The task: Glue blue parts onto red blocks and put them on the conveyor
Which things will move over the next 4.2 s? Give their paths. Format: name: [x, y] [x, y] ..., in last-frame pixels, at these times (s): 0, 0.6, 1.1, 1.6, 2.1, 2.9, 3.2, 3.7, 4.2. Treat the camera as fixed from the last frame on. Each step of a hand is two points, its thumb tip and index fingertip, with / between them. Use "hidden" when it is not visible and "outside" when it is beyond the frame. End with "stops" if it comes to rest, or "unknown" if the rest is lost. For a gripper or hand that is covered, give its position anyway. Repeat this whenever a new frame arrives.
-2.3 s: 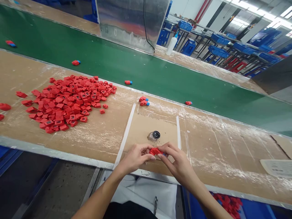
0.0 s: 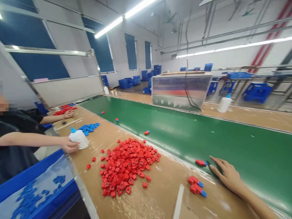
red piece with blue tip: [201, 163] [237, 212] outside hidden hidden hidden hidden hidden outside
small red block: [145, 185] [145, 185] [145, 185] [148, 191] [152, 203] outside outside outside outside

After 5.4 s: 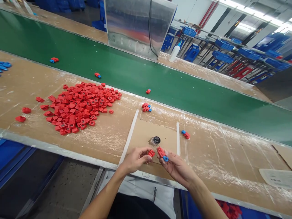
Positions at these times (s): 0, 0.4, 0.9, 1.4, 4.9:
red piece with blue tip: [162, 154] [158, 155] [154, 156] [155, 153] hidden
red piece with blue tip: [98, 75] [98, 75] [98, 75] [98, 75] [179, 120]
left hand: [153, 157]/[155, 157] [153, 159]/[157, 156] [152, 158]/[156, 158] [154, 157]/[155, 154] [115, 149]/[113, 130]
right hand: [165, 151]/[160, 151] [159, 155]/[157, 150] [156, 157]/[152, 156] [156, 154]/[153, 153] [176, 121]/[175, 118]

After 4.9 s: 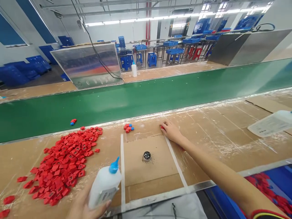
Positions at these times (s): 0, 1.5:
white glue bottle with blue nozzle: [105, 186] [129, 163]
red piece with blue tip: [163, 126] [174, 131]
left hand: [111, 194]/[105, 173] [126, 175]/[124, 163]
right hand: [162, 127]/[160, 125] [184, 149]/[186, 137]

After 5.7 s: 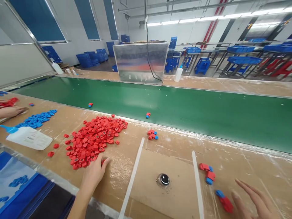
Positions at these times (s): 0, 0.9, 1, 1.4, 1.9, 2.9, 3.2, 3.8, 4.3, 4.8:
red piece with blue tip: [148, 115] [163, 123] [178, 145] [206, 212] [196, 200] [171, 188] [170, 188] [168, 185] [159, 203] [156, 207]
small red block: hidden [113, 168] [115, 171] [119, 179] [142, 184] [152, 188] [152, 189] [156, 195] [157, 200] [155, 203]
left hand: [107, 159]/[104, 162] [114, 165]/[114, 166] [117, 168]/[118, 169] [122, 180]/[123, 179] [144, 185]/[146, 183] [155, 195]/[155, 188] [154, 196]/[156, 190] [158, 204]/[160, 196] [159, 209]/[162, 201] [158, 210]/[164, 209]
right hand: [230, 185]/[230, 174] [164, 126]/[163, 122] [179, 147]/[177, 140] [208, 213]/[205, 199] [199, 201]/[196, 186] [178, 189]/[173, 181] [177, 189]/[173, 182] [176, 186]/[172, 178] [167, 207]/[163, 198] [165, 212]/[159, 207]

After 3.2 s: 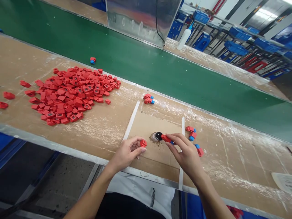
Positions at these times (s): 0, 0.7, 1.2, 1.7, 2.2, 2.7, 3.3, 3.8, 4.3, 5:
red piece with blue tip: [193, 136] [193, 136] [193, 136] [193, 136] [193, 136] [193, 136] [193, 136] [195, 133] [172, 138] [166, 138]
red piece with blue tip: [167, 139] [167, 136] [157, 151] [150, 155] [154, 157] hidden hidden hidden hidden hidden
small red block: [143, 144] [148, 148] [148, 152] [146, 154] [148, 155] hidden hidden hidden hidden hidden
small red block: hidden hidden hidden hidden hidden [100, 98] [103, 112] [131, 134] [143, 138] [149, 149]
left hand: [146, 149]/[147, 144] [150, 154]/[151, 148] [150, 157]/[153, 152] [149, 158]/[154, 157] [151, 161]/[156, 156] [105, 102]/[102, 99] [106, 113]/[106, 110] [136, 138]/[134, 133] [145, 143]/[146, 138] [152, 154]/[152, 152]
right hand: [168, 142]/[165, 137] [169, 139]/[166, 134] [159, 155]/[156, 149] [156, 159]/[150, 156] [155, 160]/[149, 157] unknown

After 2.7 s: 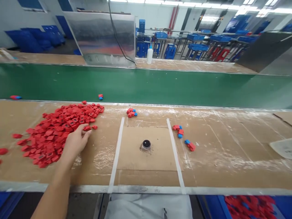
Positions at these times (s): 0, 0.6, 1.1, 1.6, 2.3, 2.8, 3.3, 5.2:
red piece with blue tip: [181, 133] [181, 133] [182, 132] [156, 145] [151, 147] [151, 146] [145, 157] hidden
small red block: [87, 128] [92, 141] [121, 153] [133, 154] [140, 162] [140, 164] [139, 164] hidden
left hand: [92, 131]/[90, 129] [95, 140]/[96, 137] [125, 155]/[125, 151] [136, 157]/[136, 152] [142, 166]/[144, 165] [142, 169]/[144, 166] [141, 169]/[144, 163] unknown

